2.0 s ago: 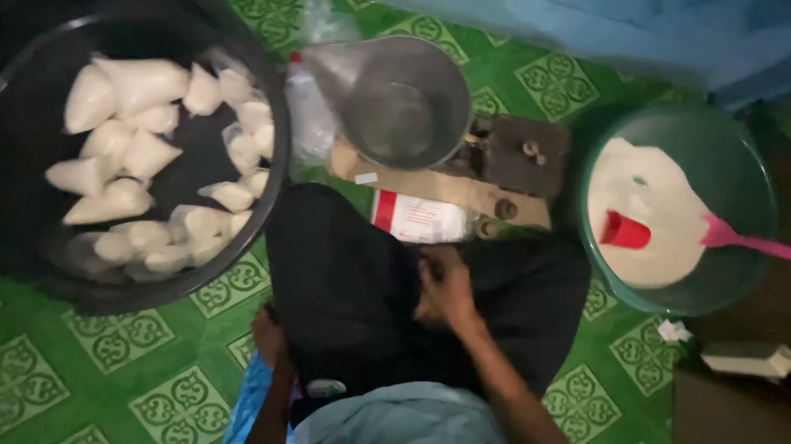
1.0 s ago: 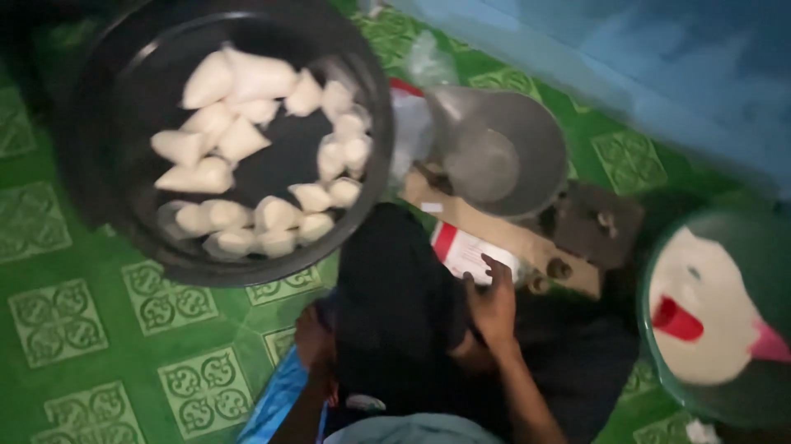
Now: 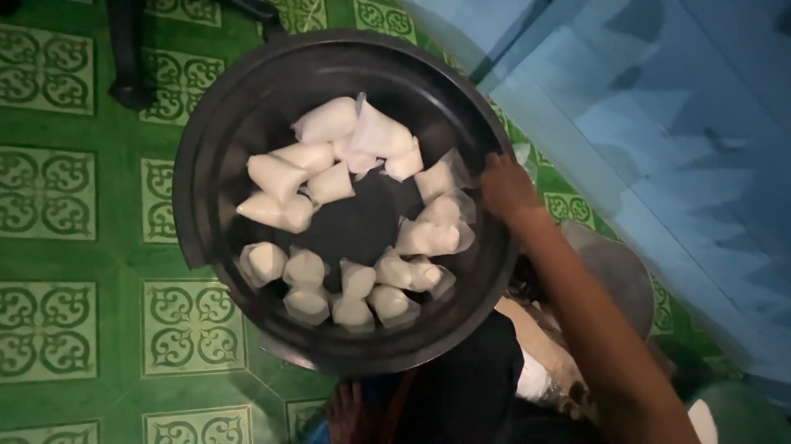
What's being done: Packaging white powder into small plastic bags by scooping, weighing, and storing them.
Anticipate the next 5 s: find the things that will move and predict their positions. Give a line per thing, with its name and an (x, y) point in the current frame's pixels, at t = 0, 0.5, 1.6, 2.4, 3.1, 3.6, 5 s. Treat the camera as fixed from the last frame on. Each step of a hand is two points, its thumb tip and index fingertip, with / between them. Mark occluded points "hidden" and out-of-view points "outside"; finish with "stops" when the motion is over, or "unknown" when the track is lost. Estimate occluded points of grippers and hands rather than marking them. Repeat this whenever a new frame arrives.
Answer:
red and white pack of plastic bags: (534, 376) (534, 376) (534, 376) (534, 376) (534, 376) (534, 376) (541, 403)
right hand: (481, 186)/(486, 189) (476, 213)/(478, 206) (418, 312)/(397, 304) (336, 318)/(308, 302) (333, 355)/(306, 324) outside (579, 419)/(571, 403)

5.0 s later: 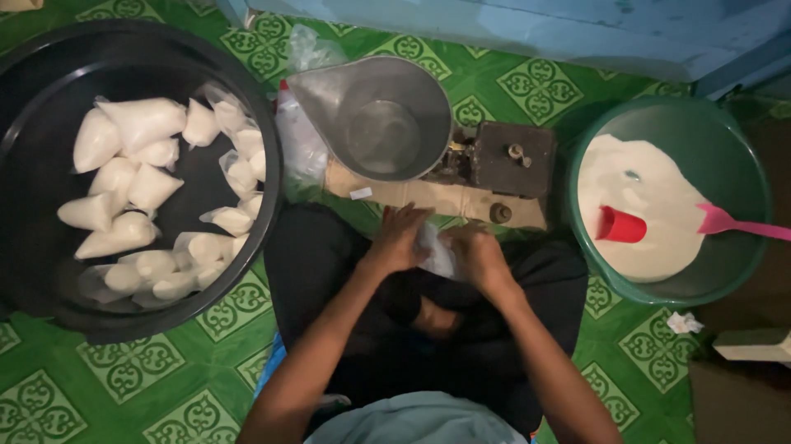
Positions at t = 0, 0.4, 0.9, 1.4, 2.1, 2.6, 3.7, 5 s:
red and white pack of plastic bags: (433, 248) (434, 249) (433, 250) (439, 250) (432, 249) (421, 236) (410, 229) (413, 230)
small clear plastic bag: hidden hidden hidden hidden (487, 260) (538, 259) (453, 251) (519, 258)
left hand: (429, 254)/(432, 213) (429, 244)/(426, 233) (430, 243)/(431, 232) (432, 246)/(430, 235) (427, 244)/(428, 233) (430, 235)/(429, 220) (424, 242)/(416, 226) (422, 255)/(427, 234)
right hand: (452, 242)/(444, 232) (471, 251)/(473, 254) (467, 259)/(467, 255) (481, 259)/(478, 256) (508, 261)/(509, 256) (584, 272)/(586, 255) (491, 234)/(490, 233) (562, 243)/(555, 244)

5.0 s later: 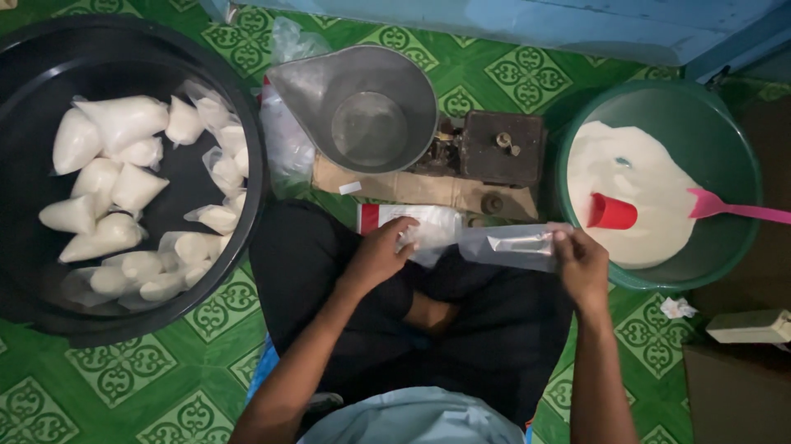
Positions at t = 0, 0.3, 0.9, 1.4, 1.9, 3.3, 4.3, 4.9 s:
red plastic cup: (612, 212) (612, 212) (612, 212) (612, 212) (612, 212) (644, 189) (678, 191) (697, 175)
small clear plastic bag: (512, 247) (510, 243) (516, 249) (534, 242) (570, 228) (618, 196) (635, 167) (653, 170)
left hand: (415, 247)/(419, 225) (408, 257)/(417, 223) (477, 246)/(475, 239) (535, 246)/(529, 241) (552, 220)/(555, 218) (610, 196)/(617, 179) (635, 174)/(640, 152) (659, 181)/(662, 157)
right hand: (554, 230)/(548, 232) (554, 234)/(544, 231) (560, 240)/(551, 233) (552, 237)/(551, 230) (588, 227)/(583, 223) (636, 194)/(692, 174) (711, 179)/(717, 192) (708, 161)/(760, 162)

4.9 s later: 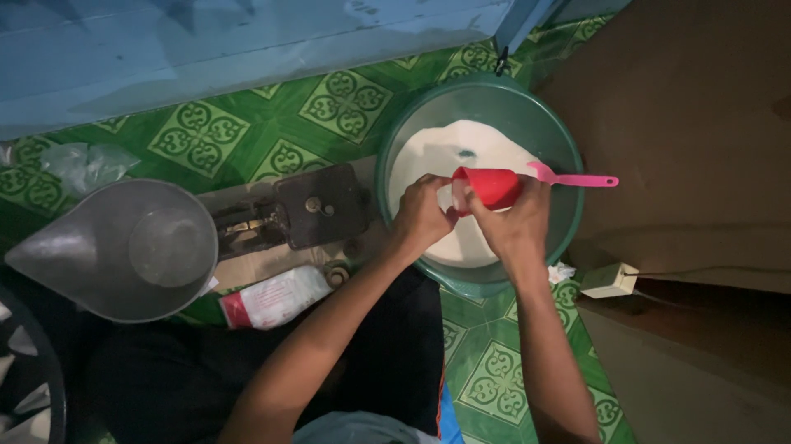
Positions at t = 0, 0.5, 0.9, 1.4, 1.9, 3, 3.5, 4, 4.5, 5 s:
red plastic cup: (486, 190) (488, 183) (481, 183) (500, 191) (473, 210) (494, 197) (487, 191) (482, 188) (507, 208) (471, 231)
small clear plastic bag: (446, 199) (450, 194) (445, 194) (444, 203) (433, 211) (450, 200) stops
left hand: (452, 210)/(452, 181) (455, 199)/(458, 180) (449, 200)/(457, 184) (443, 212)/(446, 182) (426, 222)/(430, 191) (451, 212)/(451, 181) (459, 207)/(460, 183) (452, 204)/(456, 185) (446, 214)/(445, 184) (442, 214)/(445, 184)
right hand: (467, 196)/(515, 179) (459, 194)/(522, 169) (450, 199)/(514, 167) (478, 187)/(527, 177) (454, 216)/(488, 211) (477, 199)/(517, 192) (458, 198)/(518, 180) (453, 199)/(516, 176) (482, 209)/(541, 207) (471, 199)/(493, 193)

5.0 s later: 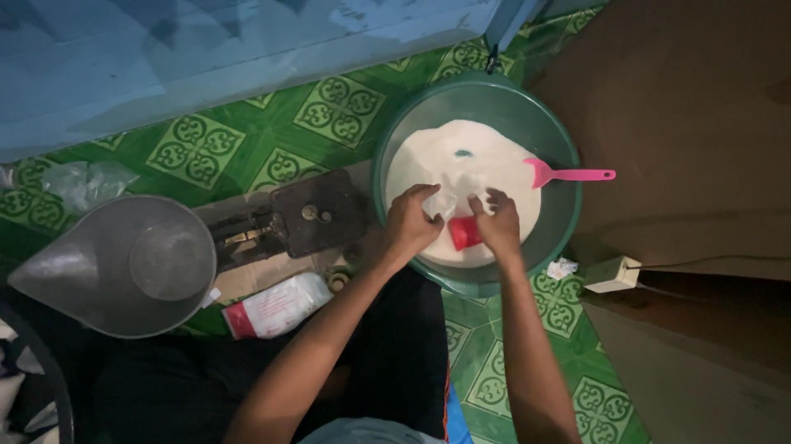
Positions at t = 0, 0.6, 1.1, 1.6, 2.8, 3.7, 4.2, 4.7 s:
red plastic cup: (466, 232) (466, 232) (466, 232) (466, 232) (469, 229) (496, 208) (491, 200) (488, 198)
right hand: (466, 200)/(488, 193) (451, 205)/(463, 184) (460, 205)/(459, 199) (465, 210)/(458, 204) (449, 239)/(492, 221) (494, 209)/(517, 203) (479, 218)/(524, 193) (461, 225)/(521, 188)

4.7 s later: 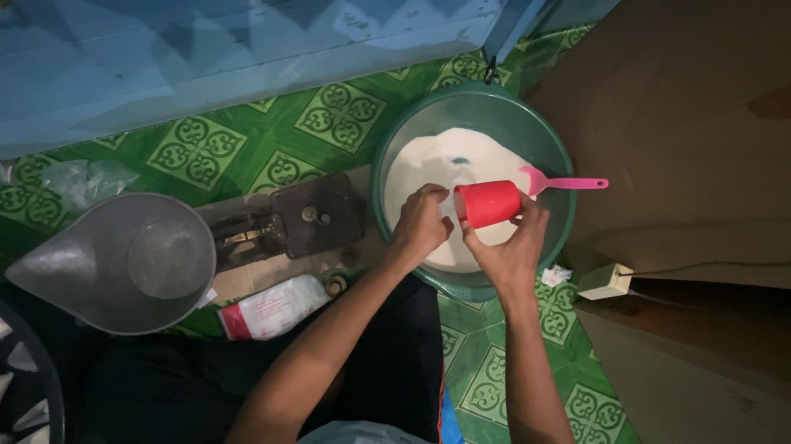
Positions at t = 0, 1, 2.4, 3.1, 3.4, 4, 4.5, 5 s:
red plastic cup: (487, 203) (498, 200) hidden (389, 276) stops
small clear plastic bag: (449, 208) (449, 208) (310, 233) (134, 269) (170, 255) (205, 246) (184, 256) hidden
left hand: (448, 219)/(446, 193) (447, 219)/(443, 194) (298, 242)/(309, 211) (107, 281)/(123, 251) (155, 268)/(162, 243) (192, 256)/(199, 234) (175, 281)/(174, 255) (170, 257)/(165, 252)
right hand: (461, 229)/(519, 194) (480, 222)/(531, 194) (335, 216)/(341, 217) (154, 252)/(161, 243) (186, 244)/(191, 237) (212, 239)/(216, 233) (193, 243)/(199, 229) (199, 235)/(199, 224)

